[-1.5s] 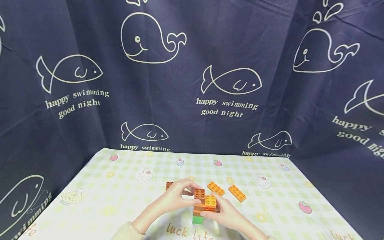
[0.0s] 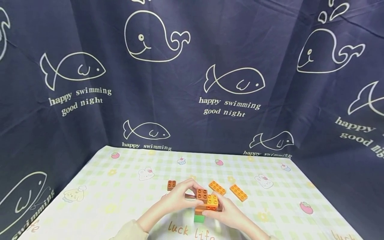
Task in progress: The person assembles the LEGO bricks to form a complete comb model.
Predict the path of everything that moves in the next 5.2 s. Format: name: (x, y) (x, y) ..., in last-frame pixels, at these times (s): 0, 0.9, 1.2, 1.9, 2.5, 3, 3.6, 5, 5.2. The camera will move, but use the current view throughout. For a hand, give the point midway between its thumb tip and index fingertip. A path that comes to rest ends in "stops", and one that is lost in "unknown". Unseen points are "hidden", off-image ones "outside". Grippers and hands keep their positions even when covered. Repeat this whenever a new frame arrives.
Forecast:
right hand: (208, 204) (208, 204) (209, 206) (214, 210) (221, 204) (226, 194) (233, 188) (241, 187) (243, 188)

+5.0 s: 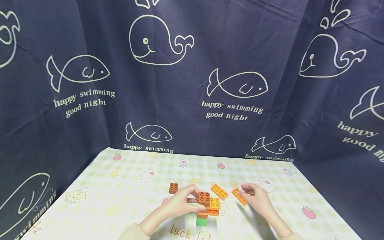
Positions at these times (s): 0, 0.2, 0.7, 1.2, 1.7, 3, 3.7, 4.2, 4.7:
right hand: (244, 190) (245, 191) (246, 193) (245, 197) (244, 200) (242, 203) (242, 202) (242, 199) (241, 193)

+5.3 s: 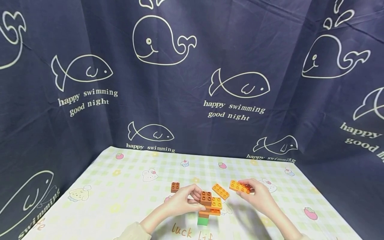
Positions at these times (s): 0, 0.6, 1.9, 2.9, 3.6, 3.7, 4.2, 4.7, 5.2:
orange flat 2x4 LEGO plate: (240, 187) (234, 187) (220, 189) (213, 196) stops
right hand: (241, 188) (235, 187) (221, 191) (213, 196) stops

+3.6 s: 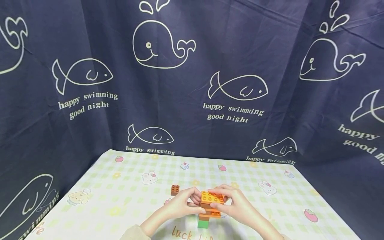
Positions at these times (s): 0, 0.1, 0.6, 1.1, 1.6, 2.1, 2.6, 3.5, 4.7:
right hand: (213, 199) (212, 200) (212, 200) (213, 200) (213, 200) (212, 200) (215, 202) (212, 207) (212, 207)

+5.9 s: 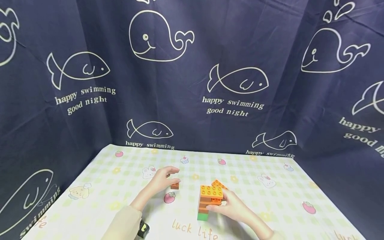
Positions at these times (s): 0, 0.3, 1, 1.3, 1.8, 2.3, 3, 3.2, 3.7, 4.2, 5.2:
brown 2x2 LEGO brick: (175, 185) (175, 185) (176, 181) (176, 181) (177, 181) (178, 181) (178, 180) (178, 180) (178, 181) (178, 180) (183, 175)
left hand: (183, 176) (181, 179) (180, 181) (180, 182) (180, 182) (180, 182) (180, 182) (181, 182) (181, 184) (181, 182) (185, 176)

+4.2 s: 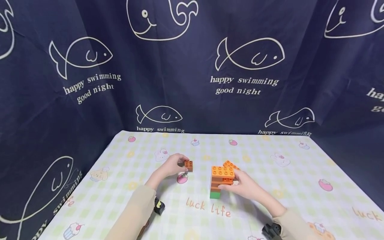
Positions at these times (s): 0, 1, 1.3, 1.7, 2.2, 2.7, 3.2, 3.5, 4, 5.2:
brown 2x2 LEGO brick: (188, 165) (192, 160) (194, 158) (197, 157) (204, 158) (210, 158) (216, 161) (218, 164) (218, 165) (219, 168)
left hand: (192, 166) (195, 160) (197, 159) (200, 158) (207, 158) (212, 158) (218, 162) (220, 164) (221, 166) (223, 169)

